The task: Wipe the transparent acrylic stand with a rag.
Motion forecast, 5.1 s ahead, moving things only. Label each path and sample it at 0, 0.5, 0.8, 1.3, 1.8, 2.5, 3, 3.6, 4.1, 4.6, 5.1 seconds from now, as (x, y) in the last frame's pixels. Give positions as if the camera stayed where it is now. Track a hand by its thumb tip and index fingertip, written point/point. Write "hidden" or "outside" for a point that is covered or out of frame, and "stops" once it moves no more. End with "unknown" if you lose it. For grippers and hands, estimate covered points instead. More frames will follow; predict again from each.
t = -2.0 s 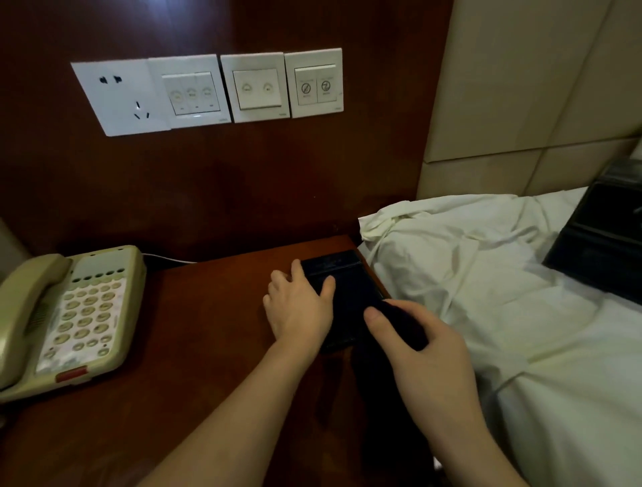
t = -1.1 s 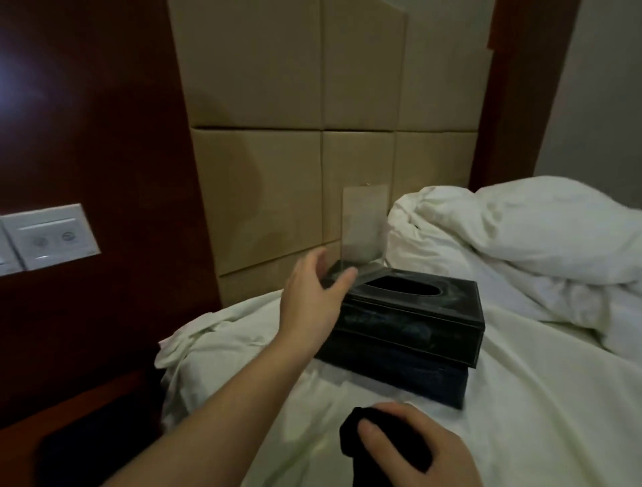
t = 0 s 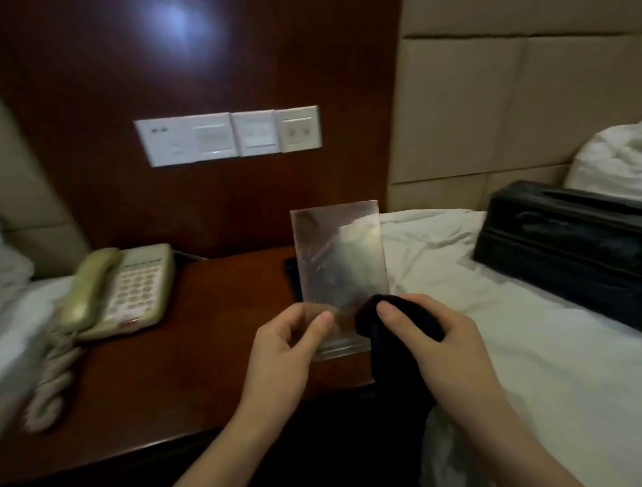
black rag: (396, 356) (180, 408) (148, 367) (95, 390) (118, 364) (110, 386) (167, 366) (185, 344) (106, 388) (172, 398) (107, 416)
transparent acrylic stand: (341, 276) (144, 360) (105, 378) (83, 368) (119, 376) (119, 359) (122, 368) (127, 376) (125, 358) (109, 353) (43, 357)
left hand: (331, 314)/(343, 316) (112, 370)/(136, 355) (52, 374)/(125, 381) (39, 381)/(103, 382) (69, 391)/(138, 397) (71, 381)/(132, 378) (104, 373)/(129, 393) (108, 374)/(132, 398) (82, 371)/(135, 371) (69, 361)/(115, 370) (113, 347)/(118, 331)
right hand: (379, 310)/(378, 307) (168, 371)/(164, 374) (137, 330)/(167, 307) (75, 420)/(63, 394) (100, 381)/(92, 358) (83, 412)/(75, 384) (151, 368)/(150, 350) (171, 322)/(179, 302) (72, 413)/(76, 383) (158, 375)/(152, 367) (81, 415)/(66, 402)

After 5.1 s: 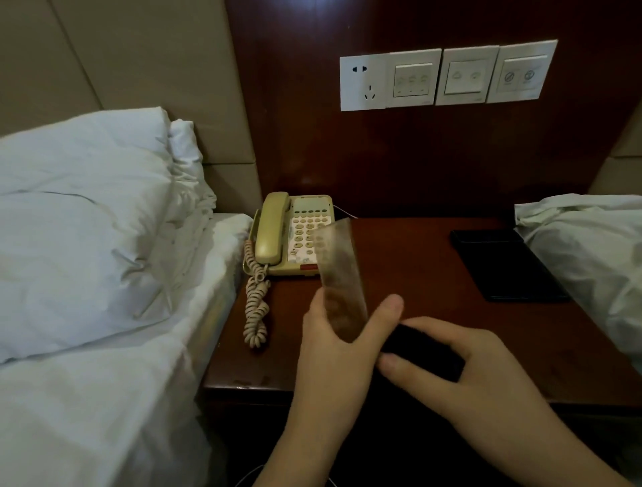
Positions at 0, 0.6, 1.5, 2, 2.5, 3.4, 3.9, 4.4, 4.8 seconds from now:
black rag: (416, 367) (458, 319) (392, 332) (389, 316) (380, 306) (416, 322) (404, 328) (364, 348) (370, 344)
transparent acrylic stand: (342, 286) (373, 308) (408, 348) (403, 348) (403, 354) (372, 324) (357, 312) (349, 312) (349, 312)
left hand: (409, 293)/(362, 274) (322, 275)/(389, 279) (345, 292)/(403, 322) (349, 296)/(423, 330) (365, 295)/(369, 298) (340, 289)/(391, 322) (322, 274)/(380, 305) (313, 280)/(366, 298) (315, 280)/(370, 304)
right hand: (379, 356)/(371, 338) (452, 295)/(462, 273) (375, 326)/(355, 297) (379, 300)/(365, 267) (367, 290)/(353, 244) (408, 323)/(400, 292) (390, 339)/(381, 308) (359, 384)/(339, 345) (364, 378)/(348, 350)

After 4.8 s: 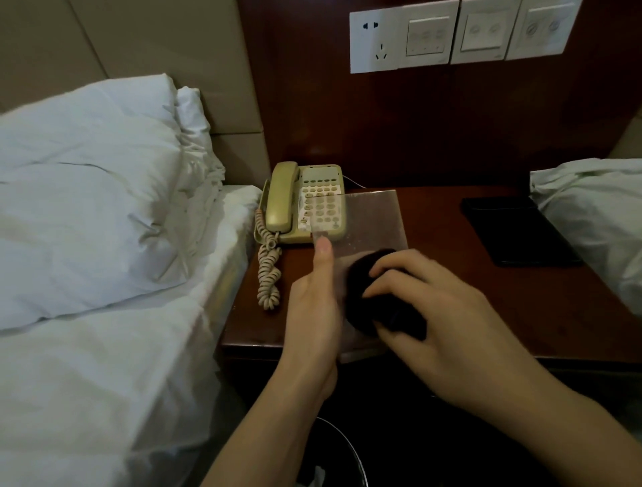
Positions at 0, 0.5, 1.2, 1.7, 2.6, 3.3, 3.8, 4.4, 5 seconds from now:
black rag: (381, 298) (432, 257) (457, 273) (489, 275) (452, 286) (425, 325) (432, 311) (444, 308) (427, 310)
transparent acrylic stand: (361, 269) (373, 278) (385, 294) (397, 242) (364, 250) (339, 256) (382, 280) (391, 260) (377, 262)
left hand: (327, 238)/(381, 261) (347, 242)/(389, 267) (382, 256)/(392, 289) (386, 264)/(377, 266) (365, 260)/(372, 263) (331, 231)/(336, 225) (375, 253)/(366, 271) (456, 276)/(337, 199) (413, 246)/(367, 224)
right hand: (376, 330)/(360, 304) (405, 248)/(418, 210) (435, 229)/(435, 246) (482, 226)/(478, 219) (443, 240)/(436, 240) (399, 306)/(388, 307) (417, 271)/(402, 277) (428, 272)/(429, 260) (412, 270)/(405, 253)

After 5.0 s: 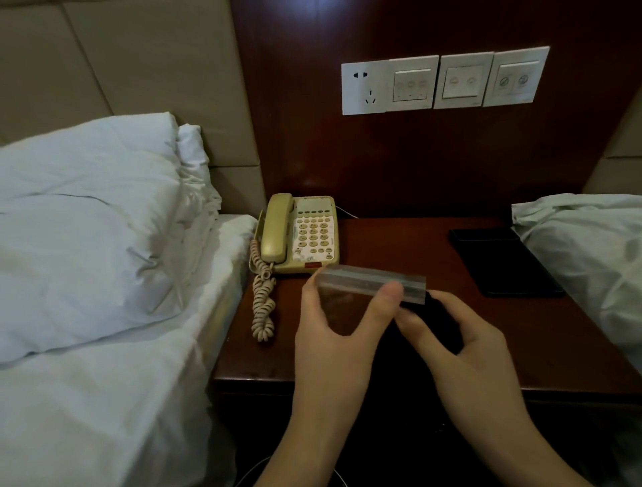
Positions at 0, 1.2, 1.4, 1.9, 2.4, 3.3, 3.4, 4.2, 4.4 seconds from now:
black rag: (416, 346) (411, 368) (448, 338) (370, 369) (367, 373) (390, 369) (395, 332) (411, 401) (397, 387)
transparent acrylic stand: (369, 299) (343, 323) (343, 329) (340, 301) (340, 305) (342, 317) (348, 310) (343, 335) (342, 319)
left hand: (402, 287)/(359, 261) (322, 266)/(364, 271) (306, 260)/(360, 279) (315, 254)/(352, 274) (314, 254)/(341, 251) (320, 254)/(333, 259) (335, 258)/(351, 268) (314, 253)/(333, 263) (311, 249)/(331, 258)
right hand: (402, 307)/(395, 291) (399, 337)/(387, 306) (447, 303)/(456, 269) (350, 375)/(333, 333) (344, 407)/(326, 362) (348, 361)/(356, 344) (356, 317)/(375, 287) (355, 340)/(344, 346) (363, 335)/(350, 341)

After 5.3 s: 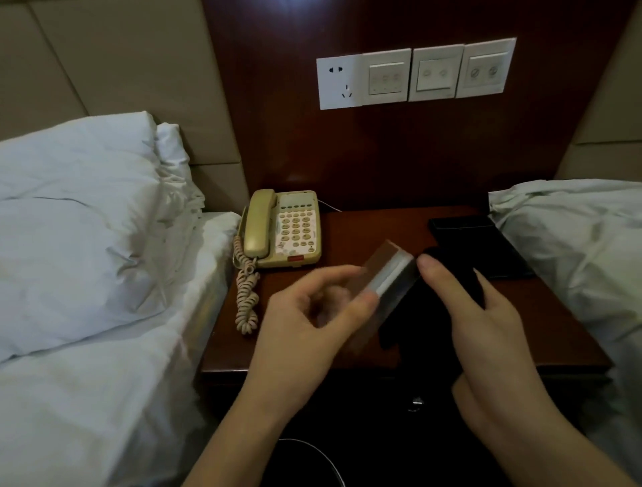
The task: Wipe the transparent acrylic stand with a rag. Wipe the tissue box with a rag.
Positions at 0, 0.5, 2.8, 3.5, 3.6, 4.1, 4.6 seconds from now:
black rag: (429, 316) (382, 345) hidden hidden hidden outside outside
transparent acrylic stand: (376, 291) (359, 271) hidden hidden hidden (458, 180) (458, 180)
left hand: (367, 297)/(365, 269) (352, 279)/(360, 282) unknown
right hand: (422, 258)/(413, 256) (362, 304)/(354, 293) unknown

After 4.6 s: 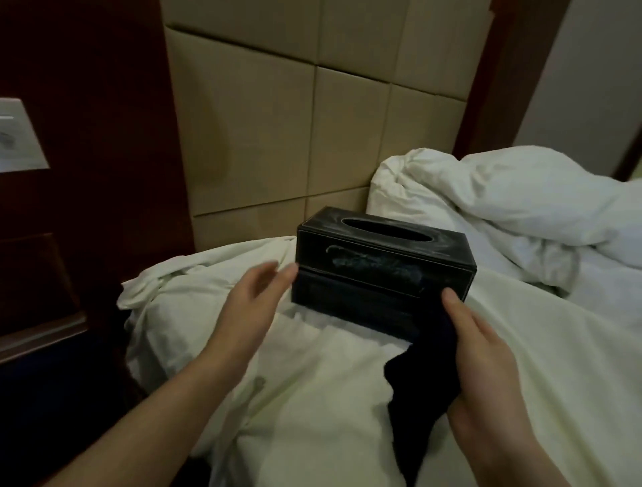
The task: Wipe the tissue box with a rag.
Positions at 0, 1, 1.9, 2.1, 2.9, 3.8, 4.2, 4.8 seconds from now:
black rag: (421, 377) (356, 395) outside outside outside hidden hidden hidden
black leather tissue box: (385, 256) (258, 284) hidden hidden outside hidden hidden hidden
left hand: (291, 262)/(282, 256) (131, 287)/(146, 291) unknown
right hand: (442, 291)/(427, 293) (377, 294)/(379, 280) outside outside outside unknown

